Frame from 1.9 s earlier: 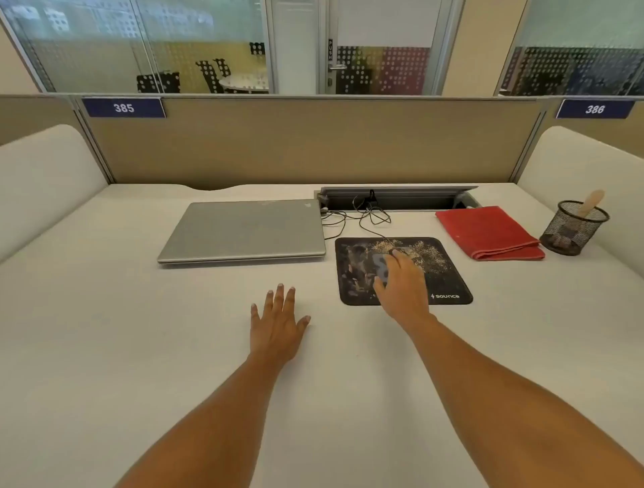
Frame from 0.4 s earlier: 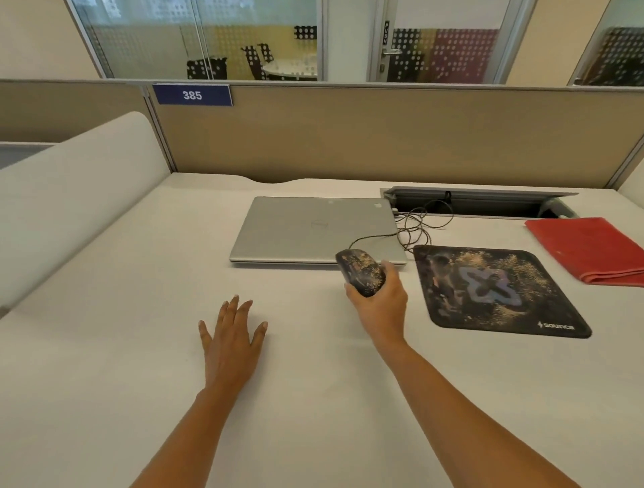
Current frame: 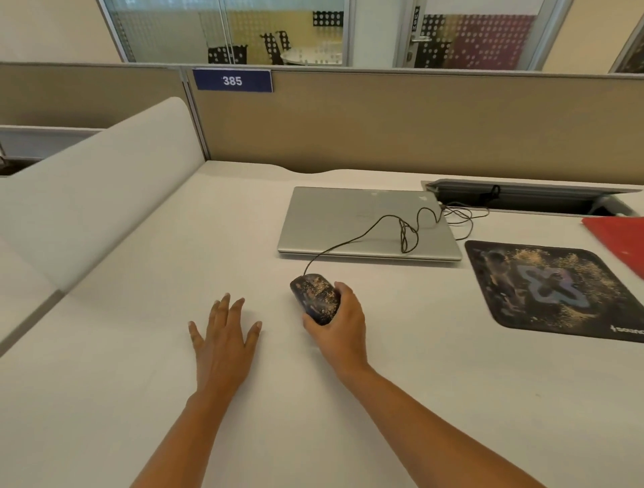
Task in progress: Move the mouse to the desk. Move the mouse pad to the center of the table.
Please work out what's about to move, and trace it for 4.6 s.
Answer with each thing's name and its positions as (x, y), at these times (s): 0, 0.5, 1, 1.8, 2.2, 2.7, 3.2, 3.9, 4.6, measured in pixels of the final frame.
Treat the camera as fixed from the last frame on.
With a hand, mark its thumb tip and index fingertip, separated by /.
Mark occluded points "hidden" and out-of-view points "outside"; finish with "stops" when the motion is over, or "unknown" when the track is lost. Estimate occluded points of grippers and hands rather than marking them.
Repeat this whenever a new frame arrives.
black wired computer mouse: (315, 298) (285, 306) (283, 307) stops
black printed mouse pad: (555, 287) (555, 287) (555, 287) (555, 287) (549, 288) (541, 292) (510, 320) (434, 358) (426, 349)
left hand: (254, 319)/(239, 296) (244, 320)/(234, 301) (244, 316)/(234, 300) (459, 321)/(444, 302) (518, 324)/(494, 307) (518, 327)/(489, 312) (484, 367)/(457, 350) (377, 428)/(362, 414) (376, 420)/(358, 393)
right hand: (304, 314)/(336, 280) (261, 324)/(301, 289) (274, 327)/(305, 291) (504, 321)/(505, 318) (619, 317)/(624, 323) (621, 327)/(630, 333) (601, 365)/(611, 377) (530, 426)/(536, 447) (531, 433)/(554, 411)

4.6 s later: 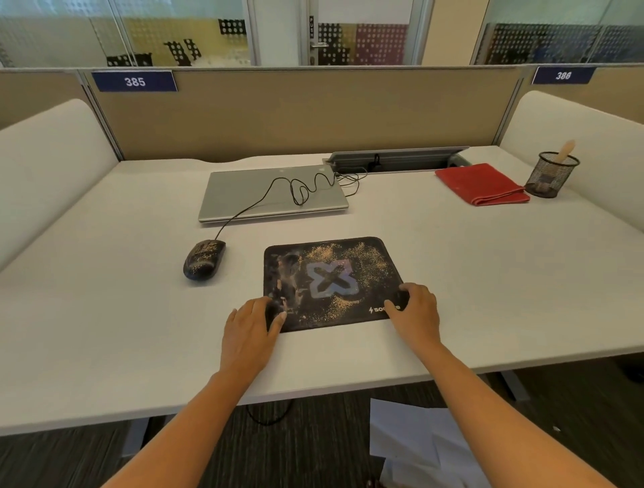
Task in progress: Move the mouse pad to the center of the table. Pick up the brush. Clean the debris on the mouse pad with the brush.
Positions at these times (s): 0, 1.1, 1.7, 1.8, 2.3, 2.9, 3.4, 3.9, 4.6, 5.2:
wooden-handled paint brush: (556, 163) (556, 163) (556, 163) (553, 164) (556, 165) (542, 128) (424, 184) (355, 209) (335, 235) (355, 224)
left hand: (281, 311)/(269, 302) (441, 220)/(431, 211) (465, 200)/(450, 188) (464, 200)/(449, 189) (463, 200)/(449, 189) (464, 203)/(450, 195) (423, 201)/(416, 193) (350, 221)/(348, 210) (270, 252)/(270, 239) (269, 252)/(269, 239)
right hand: (386, 299)/(401, 284) (486, 222)/(494, 211) (544, 154)/(560, 144) (548, 148)/(562, 138) (569, 150)/(568, 143) (549, 108)/(543, 105) (438, 162)/(437, 155) (349, 199)/(348, 210) (335, 220)/(340, 233) (350, 208)/(359, 220)

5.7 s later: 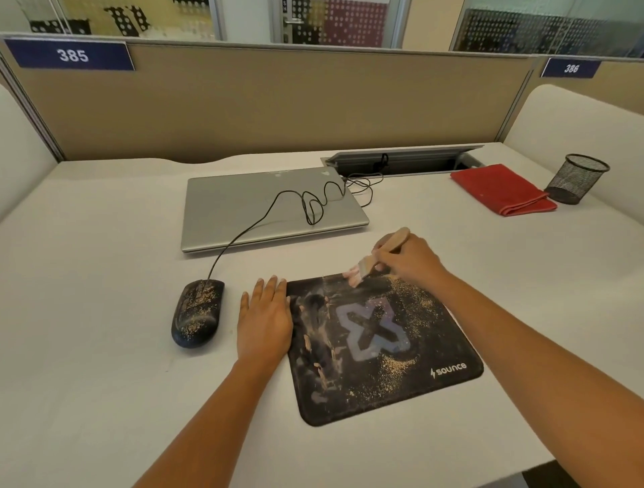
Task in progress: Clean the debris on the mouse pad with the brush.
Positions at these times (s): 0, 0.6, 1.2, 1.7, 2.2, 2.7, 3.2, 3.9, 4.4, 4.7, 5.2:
wooden-handled paint brush: (377, 256) (401, 255) (441, 247) (441, 244) (428, 244) (429, 238) (428, 246) (356, 281) (408, 252) (424, 260) (389, 265)
right hand: (373, 249)/(370, 252) (397, 247)/(401, 249) (441, 238)/(455, 241) (442, 235)/(451, 240) (426, 234)/(431, 241) (426, 229)/(436, 234) (424, 241)/(429, 246) (348, 276)/(351, 277) (401, 248)/(408, 244) (417, 258)/(420, 255) (383, 261)/(384, 258)

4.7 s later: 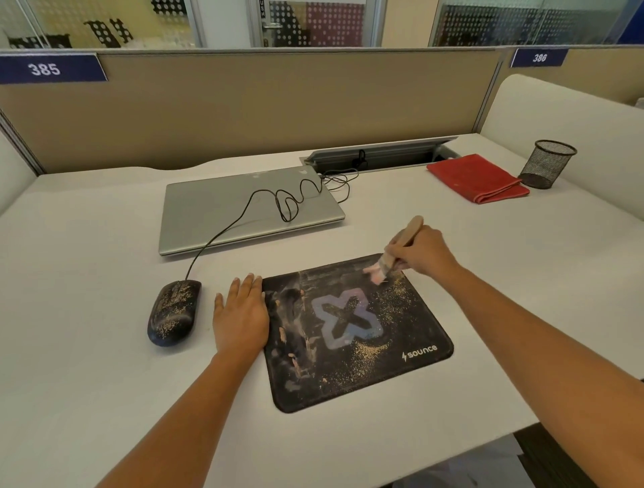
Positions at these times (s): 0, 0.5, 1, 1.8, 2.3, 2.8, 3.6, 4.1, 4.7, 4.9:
wooden-handled paint brush: (395, 249) (361, 256) (376, 255) (332, 281) (405, 258) (437, 256) (438, 265) (343, 295) (441, 271) (403, 287)
left hand: (259, 291)/(255, 270) (260, 290)/(256, 269) (260, 291)/(256, 270) (266, 309)/(255, 284) (263, 309)/(255, 284) (263, 310)/(254, 285) (263, 310)/(254, 285) (264, 320)/(254, 295) stops
right hand: (388, 247)/(392, 244) (354, 251)/(357, 249) (369, 250)/(370, 247) (325, 279)/(325, 278) (397, 255)/(404, 255) (431, 255)/(434, 254) (432, 260)/(439, 262) (334, 292)/(331, 288) (436, 267)/(441, 268) (395, 286)/(395, 283)

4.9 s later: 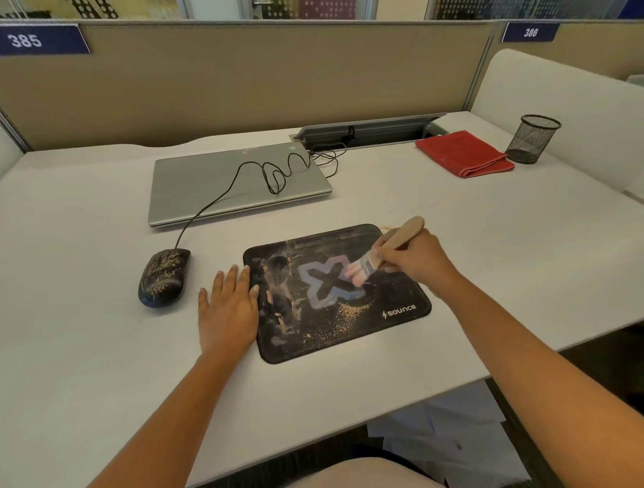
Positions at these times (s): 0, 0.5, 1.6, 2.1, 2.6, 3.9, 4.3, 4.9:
wooden-handled paint brush: (383, 251) (401, 243) (413, 252) (389, 276) (334, 295) (436, 268) (441, 271) (456, 255)
left hand: (252, 284)/(243, 261) (252, 286)/(242, 263) (252, 311)/(248, 286) stops
right hand: (376, 250)/(376, 247) (393, 244)/(389, 242) (407, 254)/(403, 253) (378, 277)/(374, 274) (321, 299)/(316, 295) (429, 274)/(425, 268) (433, 276)/(427, 273) (449, 256)/(449, 251)

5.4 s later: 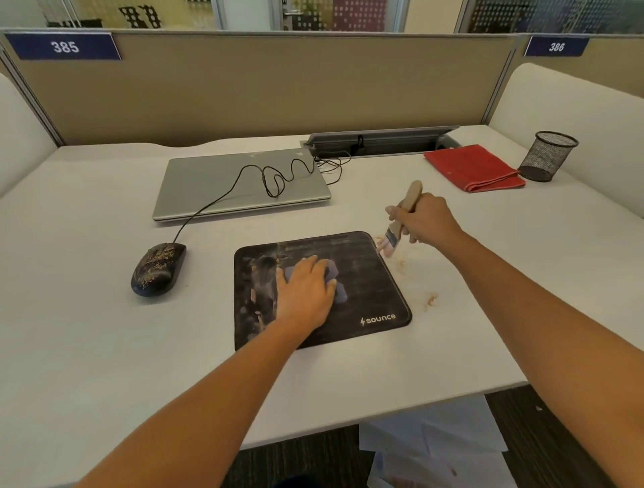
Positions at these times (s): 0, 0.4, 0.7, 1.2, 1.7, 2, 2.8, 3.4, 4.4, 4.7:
wooden-handled paint brush: (401, 216) (374, 211) (388, 223) (378, 220) (373, 212) (383, 236) (372, 218) (385, 223) (395, 249) (413, 260)
left hand: (332, 274)/(325, 254) (350, 273)/(336, 250) stops
right hand: (388, 203)/(397, 213) (367, 198)/(373, 208) (378, 212)/(384, 229) (370, 209)/(374, 223) (365, 201)/(371, 212) (377, 228)/(381, 246) (370, 210)/(367, 220) (374, 211)/(378, 224) (387, 232)/(390, 251) (406, 238)/(407, 264)

